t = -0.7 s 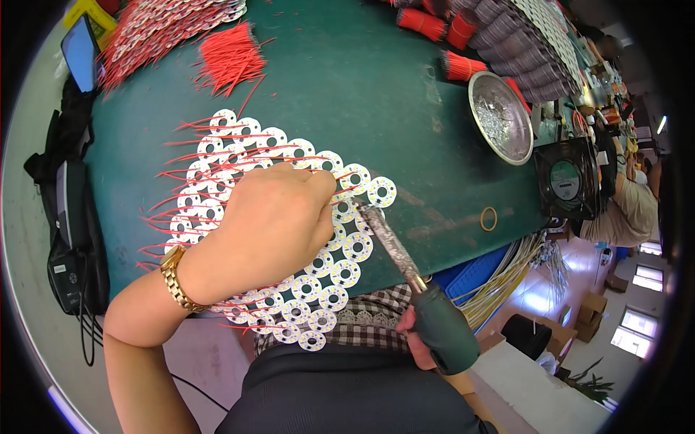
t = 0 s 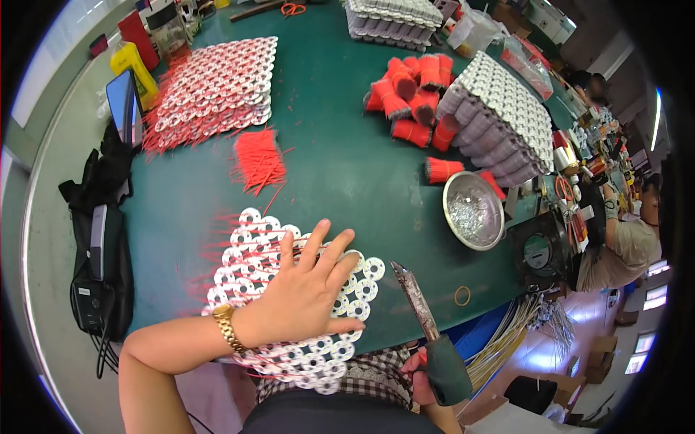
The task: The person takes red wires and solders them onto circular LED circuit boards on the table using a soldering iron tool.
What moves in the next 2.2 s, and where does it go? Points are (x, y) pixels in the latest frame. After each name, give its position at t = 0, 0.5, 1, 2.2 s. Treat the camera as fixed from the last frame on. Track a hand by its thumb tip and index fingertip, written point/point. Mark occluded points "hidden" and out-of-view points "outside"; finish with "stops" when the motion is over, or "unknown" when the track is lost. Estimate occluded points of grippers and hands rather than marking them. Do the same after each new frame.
soldering iron with green handle: (434, 339) (429, 324) (421, 323) (423, 325)
left hand: (359, 323)/(352, 259) (269, 182)/(257, 166) (262, 169)/(260, 161) (341, 256)/(338, 251)
right hand: (411, 369)/(419, 351) (415, 359)/(420, 337) (407, 358)/(413, 351) (405, 357)/(410, 340)

